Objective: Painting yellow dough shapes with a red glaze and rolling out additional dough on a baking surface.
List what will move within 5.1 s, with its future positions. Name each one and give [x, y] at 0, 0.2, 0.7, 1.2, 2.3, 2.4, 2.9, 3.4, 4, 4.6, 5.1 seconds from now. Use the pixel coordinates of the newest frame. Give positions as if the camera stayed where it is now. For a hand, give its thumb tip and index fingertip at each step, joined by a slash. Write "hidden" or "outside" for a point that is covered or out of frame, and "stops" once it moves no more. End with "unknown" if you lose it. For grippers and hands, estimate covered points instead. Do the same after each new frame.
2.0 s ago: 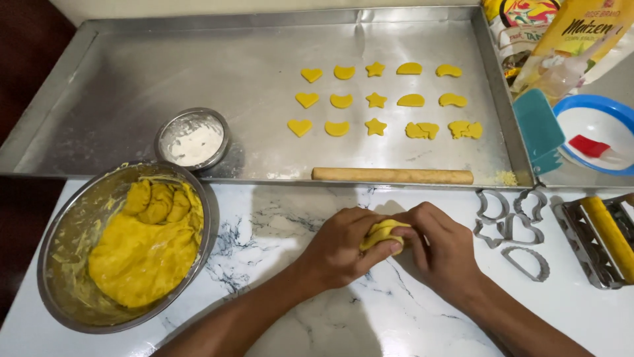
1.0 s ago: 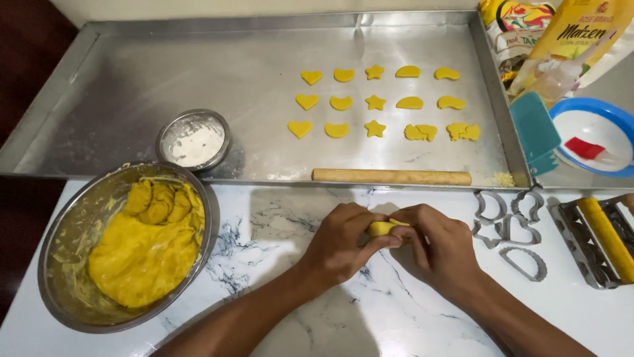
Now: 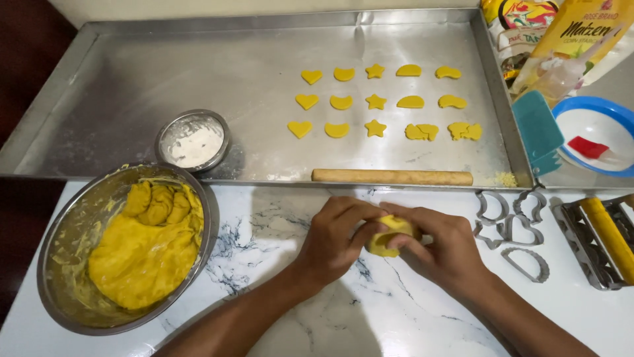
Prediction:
left hand: [381, 228]/[379, 211] [393, 239]/[381, 201] [393, 238]/[384, 215] [393, 230]/[378, 216] [396, 240]/[382, 219] [396, 239]/[379, 224] [400, 241]/[380, 231] [388, 236]/[380, 223] [385, 238]/[382, 223] [387, 229]/[380, 225] [388, 228]/[377, 212]
right hand: [393, 234]/[390, 202] [401, 225]/[403, 217] [412, 218]/[407, 210] [407, 218]/[401, 210] [401, 219]/[398, 214] [396, 222]/[393, 201] [392, 233]/[392, 199] [398, 227]/[394, 208] [397, 230]/[390, 214] [399, 222]/[383, 210] [399, 217]/[398, 212]

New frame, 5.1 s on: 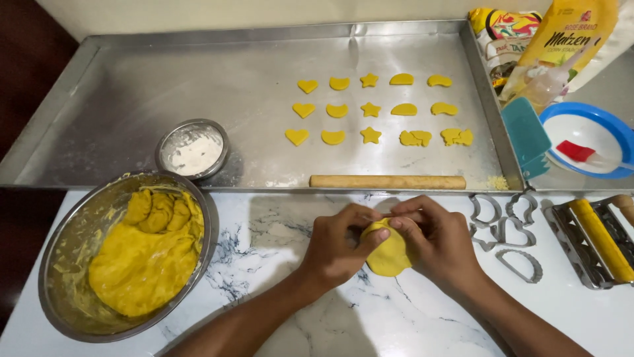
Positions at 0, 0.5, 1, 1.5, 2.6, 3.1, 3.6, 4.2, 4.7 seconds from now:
small piece of yellow dough: [387, 249] [389, 253] [391, 241] [387, 231] [384, 238] [385, 236] [388, 233] [391, 230] [400, 234]
left hand: [385, 230]/[375, 215] [384, 230]/[378, 221] [391, 245]/[377, 234] [387, 239]/[373, 227] [394, 243]/[379, 219] [394, 250]/[379, 214] [393, 251]/[381, 221] [388, 231]/[372, 227] [395, 247]/[380, 225]
right hand: [396, 220]/[395, 215] [393, 232]/[386, 215] [398, 225]/[394, 205] [406, 219]/[404, 211] [397, 226]/[399, 215] [392, 232]/[392, 227] [387, 238]/[400, 227] [402, 218]/[400, 216] [420, 208]/[413, 219]

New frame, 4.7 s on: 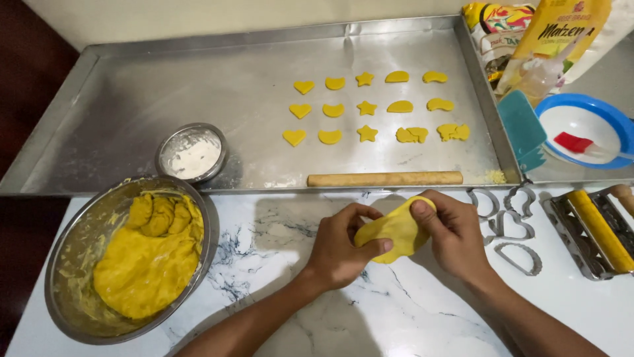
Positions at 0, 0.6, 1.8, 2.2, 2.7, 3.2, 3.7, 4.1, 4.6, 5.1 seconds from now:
small piece of yellow dough: [395, 231] [384, 229] [388, 243] [384, 235] [384, 235] [384, 235] [384, 235] [384, 235] [381, 234] [379, 241]
wooden rolling pin: [384, 179] [384, 179] [384, 179] [381, 180] [380, 176] [385, 231] [378, 223] [377, 225] [376, 250] [377, 279]
left hand: [391, 244]/[376, 222] [387, 229]/[366, 225] [378, 228]/[358, 237] [347, 181]/[343, 177] [351, 178]/[337, 172] [359, 224]/[341, 212] [379, 181]/[349, 148] [375, 192]/[345, 144] [382, 252]/[350, 178] [385, 313]/[352, 217]
right hand: [415, 204]/[408, 216] [408, 210]/[408, 211] [395, 221]/[399, 215] [428, 184]/[421, 163] [412, 187]/[415, 167] [416, 243]/[420, 211] [396, 180]/[401, 144] [396, 184]/[407, 143] [397, 235]/[409, 181] [406, 283]/[409, 229]

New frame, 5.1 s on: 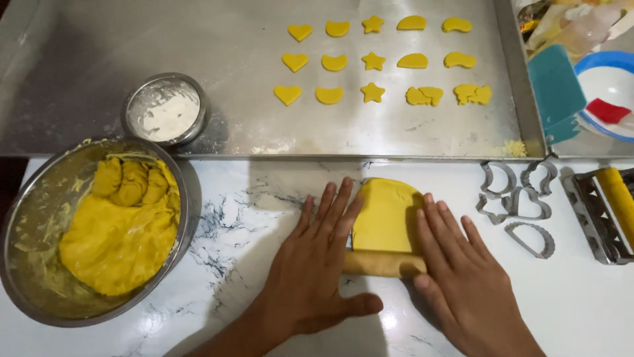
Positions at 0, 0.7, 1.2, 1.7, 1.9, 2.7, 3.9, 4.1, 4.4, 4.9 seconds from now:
small piece of yellow dough: [386, 223] [392, 234] [389, 233] [393, 223] [394, 223] [398, 227] [380, 253] [372, 250] stops
wooden rolling pin: [381, 264] [380, 239] [381, 210] [382, 186] [383, 182] [378, 257] [422, 173] [389, 200] [361, 260] [358, 237]
left hand: [389, 306]/[356, 196] [371, 264]/[355, 225] [392, 226]/[364, 151] [394, 167]/[357, 102] [395, 155]/[355, 94] [396, 194]/[398, 191] [346, 264]/[336, 231] [327, 229]/[305, 201] [366, 278]/[331, 192] [371, 255]/[341, 155]
right hand: [415, 273]/[423, 212] [421, 261]/[427, 226] [418, 197]/[431, 152] [415, 147]/[435, 112] [415, 139]/[439, 105] [444, 277]/[433, 247] [415, 243]/[440, 228] [416, 246]/[431, 218] [391, 286]/[387, 242] [380, 226]/[399, 159]

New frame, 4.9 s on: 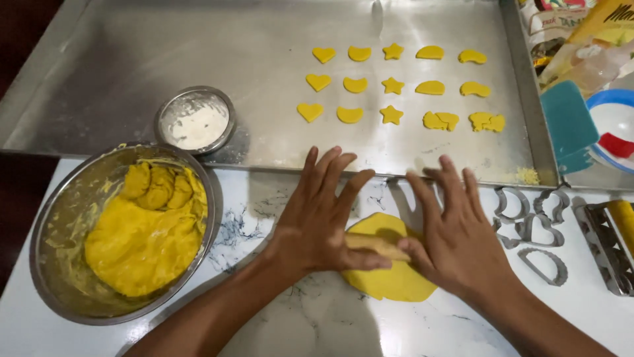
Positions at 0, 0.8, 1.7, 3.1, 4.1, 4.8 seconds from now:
small piece of yellow dough: [388, 261] [392, 257] [393, 247] [395, 252] [384, 291] [394, 262]
wooden rolling pin: [374, 247] [382, 229] [387, 205] [385, 286] [477, 179] [447, 162]
left hand: [387, 265]/[363, 168] [393, 235]/[360, 152] [396, 178]/[359, 112] [391, 212]/[390, 208] [389, 253]/[384, 247] [347, 272]/[346, 251]
right hand: [397, 236]/[417, 174] [416, 195]/[441, 144] [435, 153]/[458, 113] [438, 308]/[447, 279] [432, 261]/[443, 221] [421, 241]/[442, 223]

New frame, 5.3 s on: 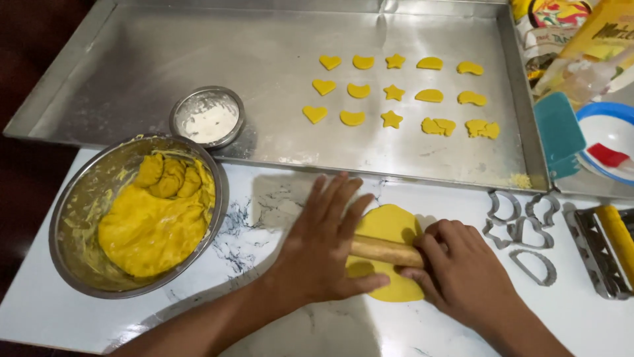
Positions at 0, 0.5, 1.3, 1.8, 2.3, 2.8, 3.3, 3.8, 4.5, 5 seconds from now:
small piece of yellow dough: [386, 254] [391, 253] [392, 251] [393, 249] [392, 250] [392, 250] [388, 253] [411, 279] [396, 271] [396, 271]
wooden rolling pin: [374, 249] [390, 217] [397, 200] [397, 224] [397, 207] [388, 264] [445, 299] [487, 231] [423, 194] [389, 257]
left hand: [386, 280]/[366, 198] [408, 204]/[383, 133] [404, 166]/[377, 114] [396, 212]/[372, 166] [408, 202]/[377, 144] [426, 266]/[428, 208] [415, 214]/[419, 214] [438, 260]/[433, 245] [350, 232]/[335, 213] [395, 300]/[396, 199]
right hand: [408, 271]/[417, 236] [418, 205]/[444, 159] [431, 168]/[457, 122] [438, 224]/[445, 176] [427, 199]/[447, 146] [439, 295]/[432, 262] [505, 348]/[494, 311] [432, 302]/[459, 277] [444, 237]/[459, 230] [426, 264]/[442, 227]

